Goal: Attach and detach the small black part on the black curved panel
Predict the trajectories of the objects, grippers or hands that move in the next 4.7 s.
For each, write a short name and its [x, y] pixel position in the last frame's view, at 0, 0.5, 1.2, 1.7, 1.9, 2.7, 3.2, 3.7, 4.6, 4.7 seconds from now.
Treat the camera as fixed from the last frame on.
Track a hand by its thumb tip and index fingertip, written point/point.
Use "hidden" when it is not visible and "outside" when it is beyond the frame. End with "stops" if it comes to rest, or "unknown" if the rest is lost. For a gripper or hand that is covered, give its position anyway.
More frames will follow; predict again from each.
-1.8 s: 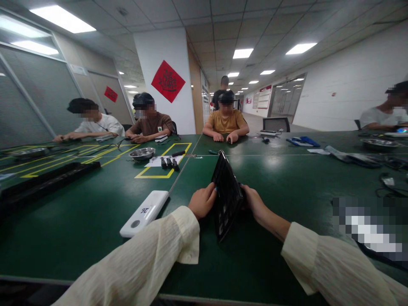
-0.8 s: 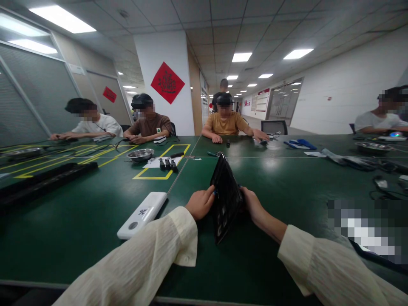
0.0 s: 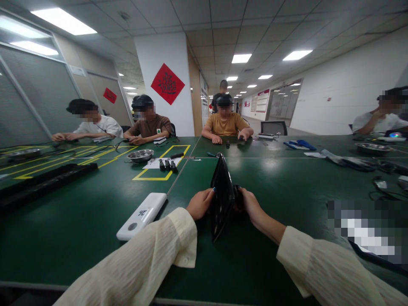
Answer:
left hand: [215, 190]/[216, 200] [214, 191]/[212, 197] [215, 192]/[212, 200] [214, 192]/[212, 191] [214, 194]/[212, 191] [213, 194]/[212, 192] [215, 191]/[212, 193] [214, 193]/[213, 195] [214, 191]/[212, 190] [213, 192]/[211, 190]

